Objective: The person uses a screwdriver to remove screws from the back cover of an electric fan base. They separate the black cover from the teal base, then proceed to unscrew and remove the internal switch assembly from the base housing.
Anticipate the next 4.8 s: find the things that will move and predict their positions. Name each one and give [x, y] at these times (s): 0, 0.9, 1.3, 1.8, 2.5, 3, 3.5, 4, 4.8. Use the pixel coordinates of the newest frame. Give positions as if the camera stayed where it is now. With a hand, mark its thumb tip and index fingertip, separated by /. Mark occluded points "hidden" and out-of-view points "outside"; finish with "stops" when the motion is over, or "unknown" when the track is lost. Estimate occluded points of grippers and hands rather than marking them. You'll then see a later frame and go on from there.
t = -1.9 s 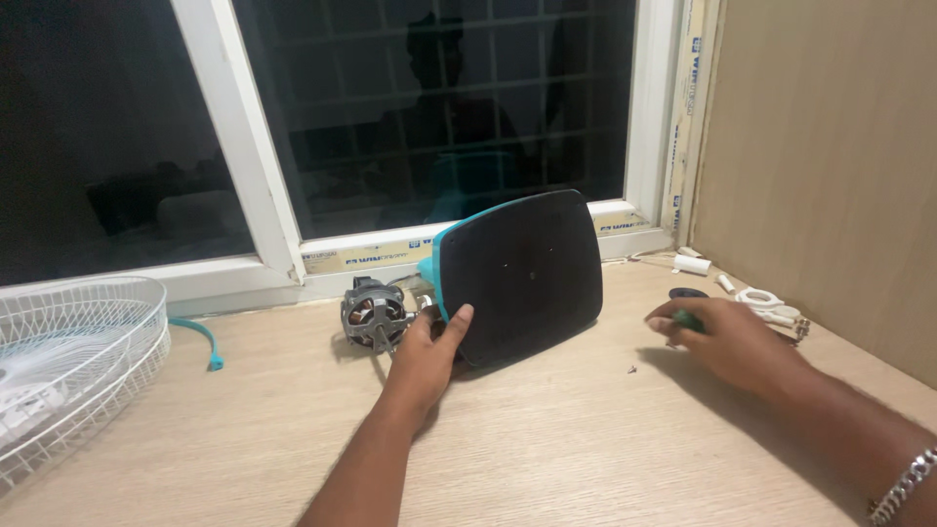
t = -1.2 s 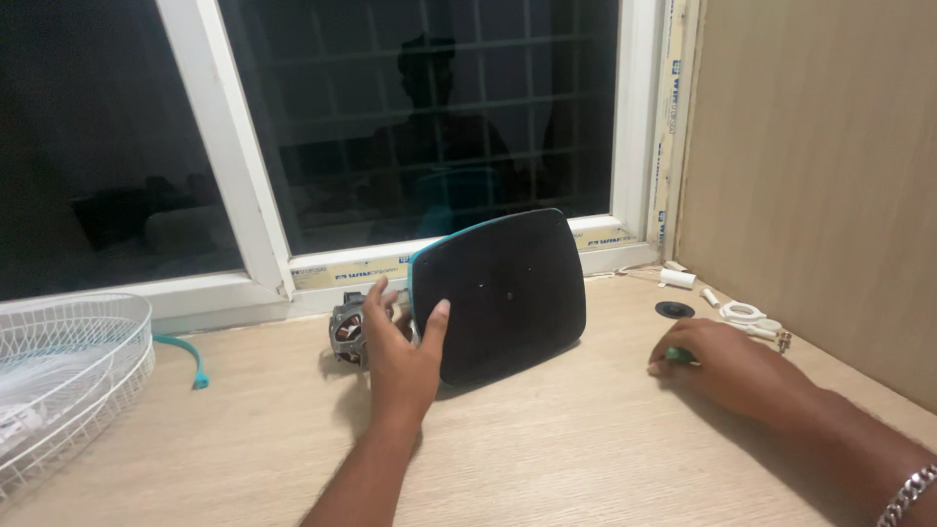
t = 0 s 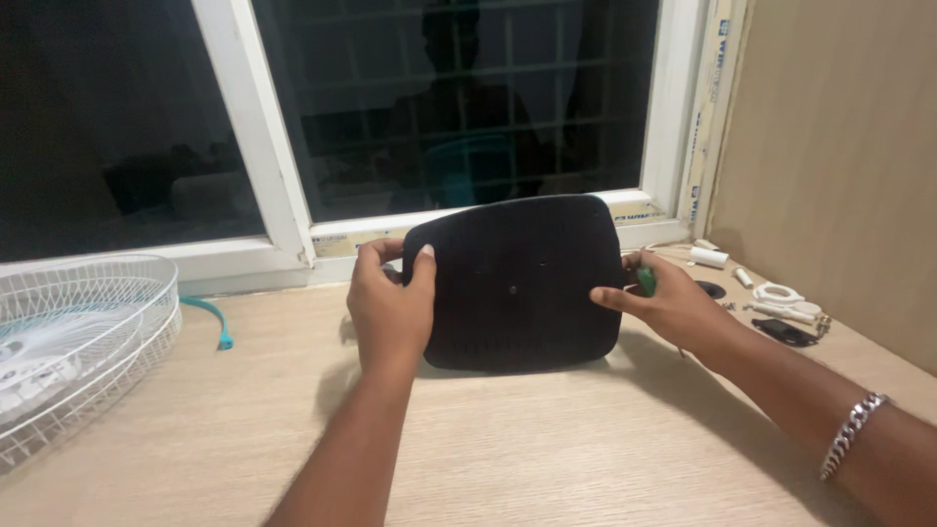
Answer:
black vented base cover: [514, 285] [514, 273] [532, 276] [548, 270] [580, 424] [570, 441] stops
teal fan base housing: hidden [481, 199] [463, 218] [463, 218] [463, 218] [524, 276] stops
green screwdriver: [651, 290] [629, 285] [662, 279] [713, 249] [662, 270] [678, 264] [648, 275] [716, 319] [701, 384]
left hand: [424, 254]/[405, 253] [462, 261]/[411, 272] [475, 281]/[425, 269] [458, 298]/[443, 276] outside/[499, 448] [422, 287]/[391, 258] [435, 286]/[422, 255] [515, 278]/[503, 238] [626, 347]/[632, 323]
right hand: [592, 295]/[615, 273] [572, 286]/[606, 270] [604, 279]/[626, 268] [674, 254]/[669, 241] [608, 282]/[616, 283] [617, 278]/[631, 260] [609, 301]/[625, 270] [668, 292]/[649, 281] [705, 307]/[700, 296]

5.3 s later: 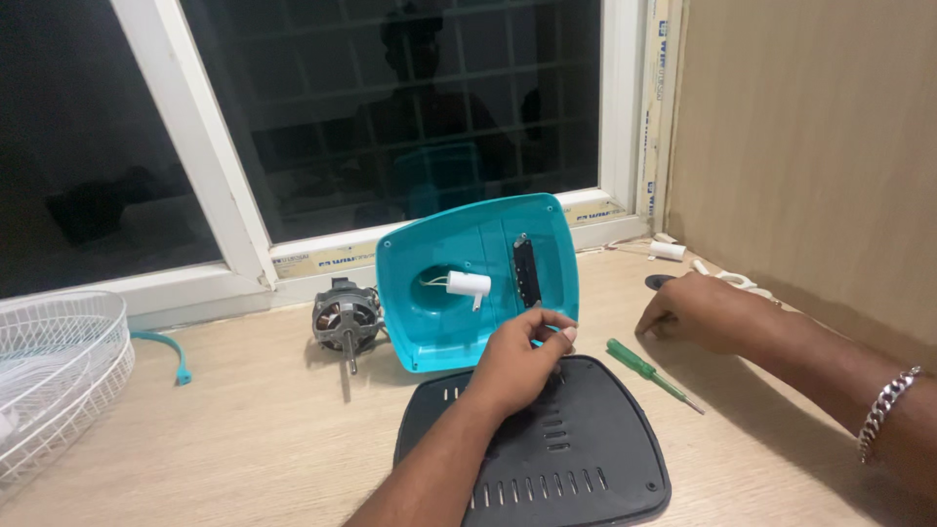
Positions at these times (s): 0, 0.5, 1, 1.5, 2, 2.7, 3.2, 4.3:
small metal screw: [641, 334] [641, 328] [611, 339] [576, 351] [588, 374] stops
small metal screw: hidden hidden hidden hidden hidden [677, 333] [671, 305] [218, 368]
left hand: [570, 335]/[570, 330] [568, 336]/[566, 337] [567, 336]/[565, 336] [565, 374]/[564, 341] [576, 373]/[570, 350] [566, 344]/[561, 332] [567, 348]/[562, 336] [569, 354]/[563, 339]
right hand: [658, 336]/[641, 330] [652, 342]/[652, 333] [639, 314]/[644, 321] [592, 363]/[594, 364] [599, 330]/[597, 327] [671, 344]/[679, 332] [682, 335]/[687, 326] [591, 361]/[592, 343]

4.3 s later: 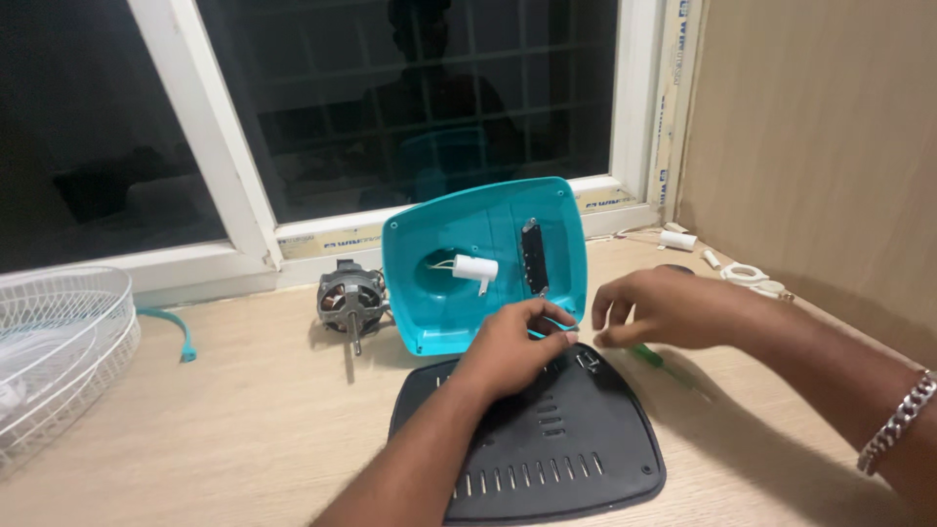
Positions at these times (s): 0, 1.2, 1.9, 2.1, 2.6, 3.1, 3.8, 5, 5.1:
black vented base cover: [533, 433] [503, 456] [270, 498] [212, 514] [197, 445] [205, 415] stops
teal fan base housing: [485, 266] [485, 266] [485, 266] [485, 266] [485, 266] [485, 266] [485, 270] [477, 300] [477, 300]
green screwdriver: [660, 365] [660, 365] [660, 365] [660, 365] [660, 365] [660, 365] [650, 357] [583, 201] [580, 202]
left hand: [573, 340]/[567, 325] outside/[528, 432] outside/[371, 446] outside/[317, 431] [311, 423]/[280, 374] [321, 383]/[286, 347] [395, 270]/[349, 222] [473, 263]/[467, 238] [499, 263]/[487, 240]
right hand: [595, 348]/[596, 330] [557, 385]/[554, 382] [387, 421]/[404, 389] [364, 422]/[394, 386] [368, 419]/[404, 383] [441, 329]/[482, 317] [625, 356]/[646, 350] [607, 188]/[597, 194] [602, 192]/[592, 196]

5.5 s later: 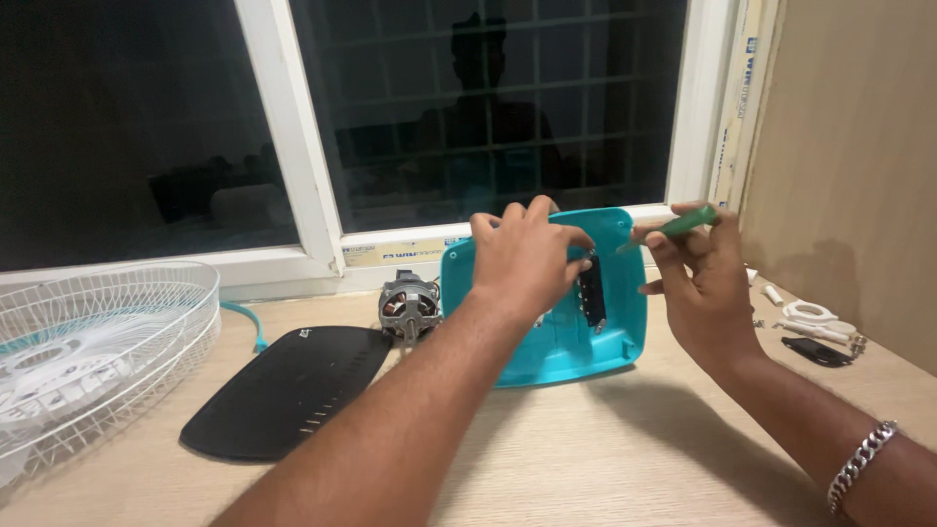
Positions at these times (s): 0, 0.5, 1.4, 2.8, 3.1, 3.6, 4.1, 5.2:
green screwdriver: [675, 228] [650, 257] [651, 259] [645, 254] [623, 259] [649, 251] [627, 277] [623, 256]
right hand: [657, 237]/[672, 214] [627, 266]/[648, 247] [627, 269]/[652, 250] [635, 265]/[645, 222] [623, 286]/[618, 255] [633, 251]/[638, 247] [638, 265]/[613, 306] [618, 263]/[632, 254]

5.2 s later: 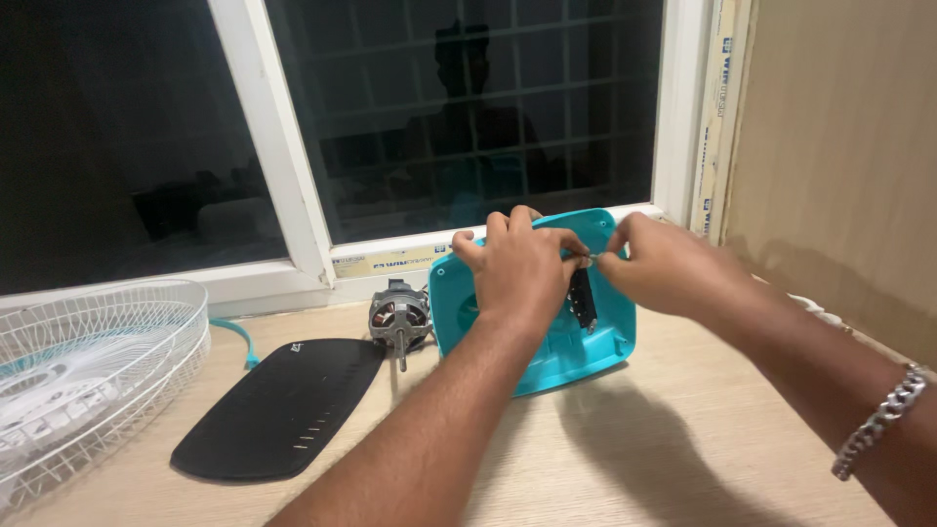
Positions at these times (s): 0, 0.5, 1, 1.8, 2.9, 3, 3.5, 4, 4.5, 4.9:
green screwdriver: [612, 258] [623, 267] [615, 263] [600, 263] [606, 265] [593, 259] [590, 260] [588, 263] [597, 261] [604, 258]
left hand: [578, 269]/[579, 259] [580, 272]/[579, 261] [567, 274]/[571, 260] [549, 280]/[571, 262] [559, 286]/[567, 257] [560, 289]/[567, 256] [563, 290]/[566, 255] [564, 293]/[565, 255] [572, 279]/[565, 254] [576, 280]/[570, 254]
right hand: [608, 263]/[621, 255] [615, 271]/[623, 271] [631, 260]/[615, 294] [603, 275]/[615, 279] [612, 258]/[599, 289] [591, 258]/[582, 276] [619, 260]/[595, 261] [598, 271]/[596, 275] [597, 267]/[605, 262] [596, 261]/[609, 253]

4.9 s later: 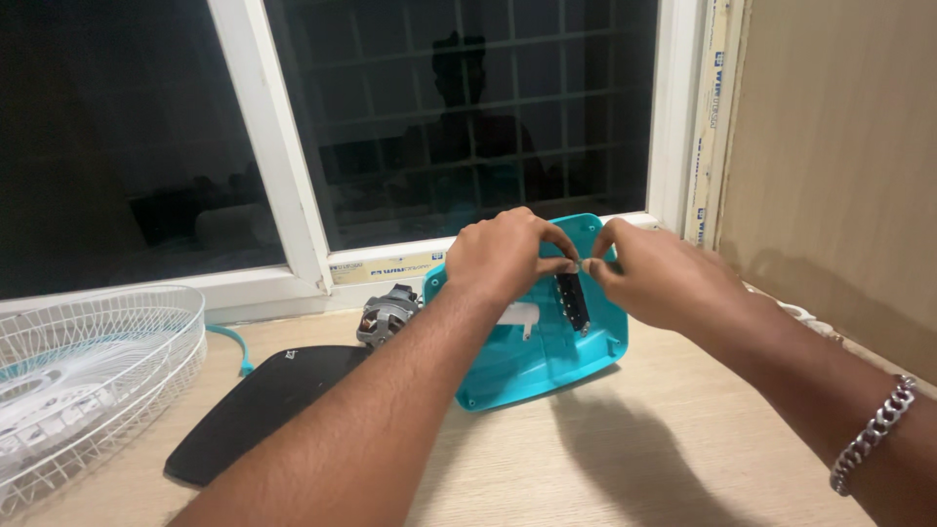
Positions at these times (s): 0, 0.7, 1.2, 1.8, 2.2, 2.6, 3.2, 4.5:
green screwdriver: [599, 263] [615, 269] [597, 263] [593, 268] [603, 274] [612, 286] [615, 286] [619, 283]
right hand: [591, 266]/[604, 258] [622, 251]/[604, 298] [594, 262]/[606, 292] [596, 277]/[601, 276] [610, 287]/[618, 295] [606, 273]/[592, 303] [605, 268]/[582, 298] [618, 271]/[583, 289]

